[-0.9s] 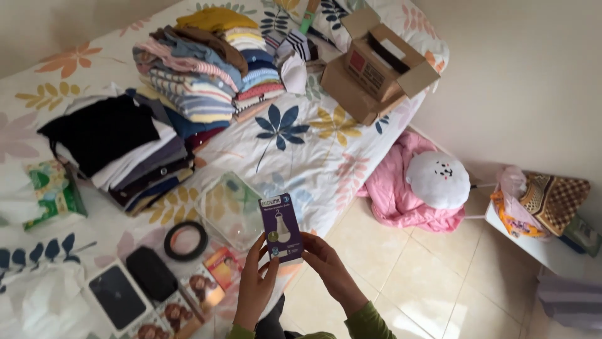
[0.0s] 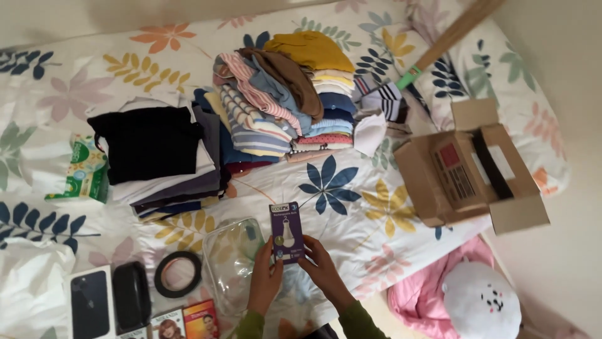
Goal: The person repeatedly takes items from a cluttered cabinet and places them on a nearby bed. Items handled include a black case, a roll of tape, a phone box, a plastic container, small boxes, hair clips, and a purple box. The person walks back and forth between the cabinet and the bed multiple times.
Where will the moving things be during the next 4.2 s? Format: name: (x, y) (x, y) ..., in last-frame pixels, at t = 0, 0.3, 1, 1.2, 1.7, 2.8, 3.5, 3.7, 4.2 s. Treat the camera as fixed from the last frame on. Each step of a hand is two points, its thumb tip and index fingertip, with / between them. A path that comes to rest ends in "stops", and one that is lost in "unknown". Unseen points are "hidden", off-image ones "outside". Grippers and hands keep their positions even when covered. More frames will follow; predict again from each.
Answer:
purple light bulb box: (287, 232) (278, 206) (266, 190) (269, 192) (269, 192) (269, 192) hidden hidden hidden
left hand: (279, 257)/(271, 235) (274, 231)/(264, 214) (263, 214)/(252, 198) (262, 218)/(246, 205) (223, 297)/(204, 286) outside outside outside outside
right hand: (297, 256)/(298, 236) (291, 224)/(289, 209) (280, 209)/(277, 192) (284, 209)/(286, 192) (261, 252)/(255, 232) outside outside outside unknown

